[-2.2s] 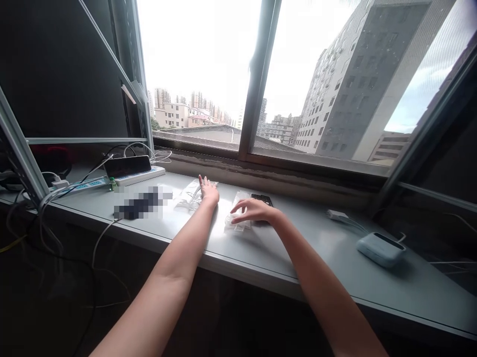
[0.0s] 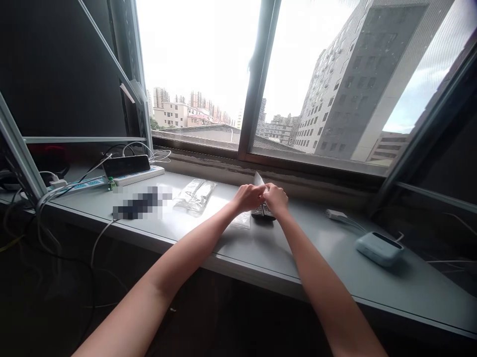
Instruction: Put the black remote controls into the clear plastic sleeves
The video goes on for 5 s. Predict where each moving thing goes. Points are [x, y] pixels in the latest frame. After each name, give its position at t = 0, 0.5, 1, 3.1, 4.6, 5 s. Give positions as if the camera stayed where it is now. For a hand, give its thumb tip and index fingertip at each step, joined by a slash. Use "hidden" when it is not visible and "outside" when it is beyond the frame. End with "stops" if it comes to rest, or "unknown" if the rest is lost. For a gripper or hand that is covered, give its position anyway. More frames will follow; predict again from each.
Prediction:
black remote control: [268, 214] hidden hidden [271, 208] [273, 177] [274, 180]
clear plastic sleeve: [259, 185] [245, 183] [238, 180] hidden [230, 180] [230, 180]
right hand: [267, 192]/[265, 188] [254, 192]/[244, 184] [255, 193]/[245, 183] [267, 208]/[267, 207] [277, 176]/[269, 177] [269, 173]/[274, 176]

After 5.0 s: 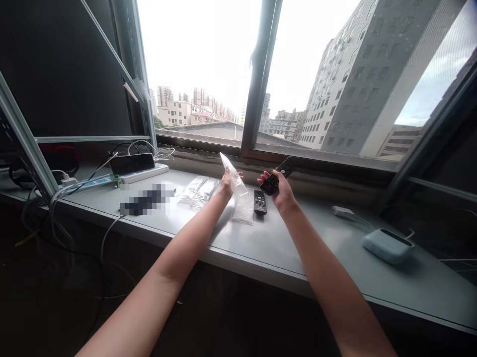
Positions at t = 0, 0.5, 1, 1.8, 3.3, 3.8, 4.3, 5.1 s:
black remote control: [277, 177] [273, 173] [273, 176] [272, 173] [247, 186] [256, 199] [254, 194] [244, 189]
clear plastic sleeve: [233, 177] [233, 176] [234, 176] [235, 176] hidden [213, 178] [214, 175] [214, 171]
right hand: [272, 170]/[277, 172] [270, 171]/[271, 172] [266, 174]/[271, 174] [276, 177]/[268, 173] [247, 185]/[247, 194] [258, 199]/[259, 206] [255, 196]/[266, 203] [248, 197]/[251, 190]

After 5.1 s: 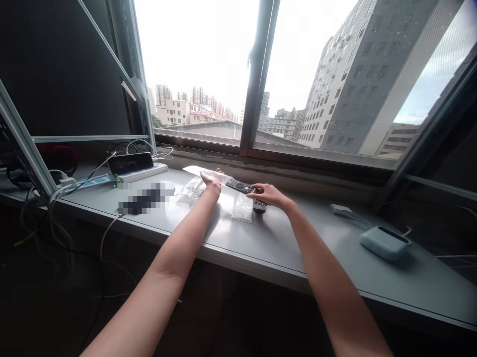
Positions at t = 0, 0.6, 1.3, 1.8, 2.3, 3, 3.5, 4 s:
black remote control: [243, 187] [236, 184] [242, 184] [250, 179] [240, 191] [232, 181] [239, 172] hidden
clear plastic sleeve: [212, 169] [212, 166] [225, 163] [238, 159] [224, 165] [225, 169] [236, 168] hidden
right hand: [246, 196]/[250, 188] [239, 194]/[242, 189] [238, 187]/[242, 187] [246, 180]/[252, 176] [236, 191]/[237, 190] [235, 200]/[237, 175] [240, 188]/[241, 170] [236, 195]/[234, 177]

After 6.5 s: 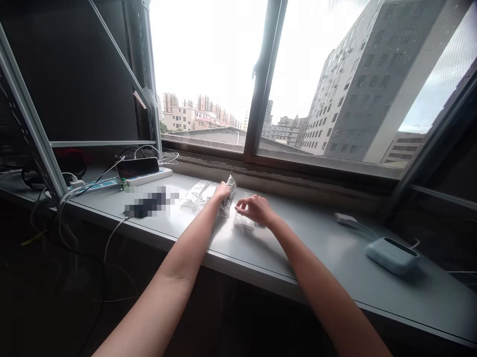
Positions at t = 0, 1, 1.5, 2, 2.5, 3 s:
clear plastic sleeve: [244, 216] [245, 213] [249, 183] [261, 187] stops
right hand: [237, 208]/[236, 212] [238, 218]/[236, 219] [250, 187]/[250, 190] [264, 180]/[262, 182] [265, 183]/[263, 186] [263, 185]/[262, 187]

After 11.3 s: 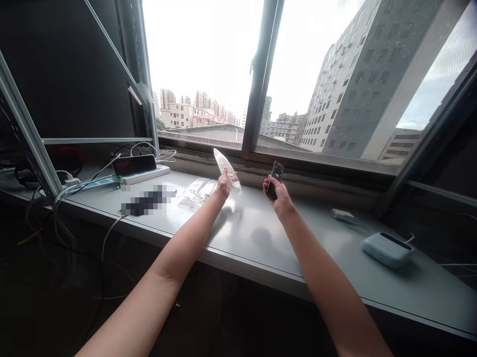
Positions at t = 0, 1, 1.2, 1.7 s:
right hand: [269, 177]/[274, 179] [266, 178]/[271, 179] [272, 181]/[268, 181] [281, 184]/[273, 179]

